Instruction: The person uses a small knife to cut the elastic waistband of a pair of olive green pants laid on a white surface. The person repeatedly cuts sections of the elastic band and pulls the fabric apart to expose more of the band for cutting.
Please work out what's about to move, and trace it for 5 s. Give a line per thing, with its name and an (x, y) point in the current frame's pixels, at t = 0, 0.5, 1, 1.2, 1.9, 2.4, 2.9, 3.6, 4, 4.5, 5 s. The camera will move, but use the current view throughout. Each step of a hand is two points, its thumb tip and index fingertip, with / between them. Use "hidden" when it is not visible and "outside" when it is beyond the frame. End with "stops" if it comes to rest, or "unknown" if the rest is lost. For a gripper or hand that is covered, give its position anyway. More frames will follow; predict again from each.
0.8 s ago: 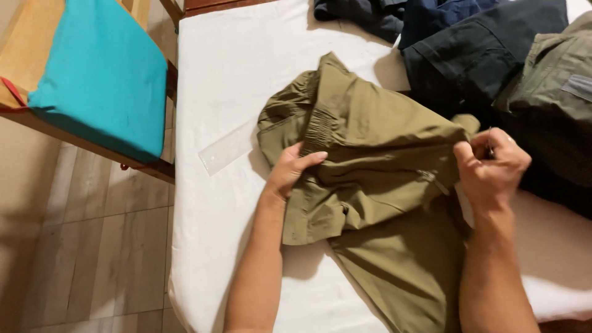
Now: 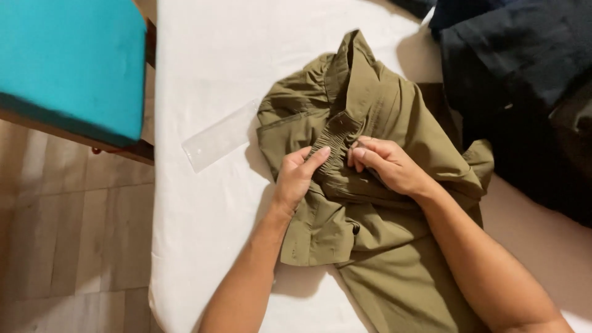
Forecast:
olive green pants: (379, 176) (376, 161) stops
small knife: (353, 145) (344, 162) (343, 158) (340, 163) (340, 162) (334, 164) (334, 163) (333, 163) stops
right hand: (356, 147)/(355, 168) (341, 167)/(350, 184) (340, 165)/(349, 183) (337, 168)/(347, 184) (334, 167)/(347, 182) (332, 169)/(347, 182) (333, 168)/(347, 180) (334, 165)/(344, 181) (334, 171)/(348, 184) stops

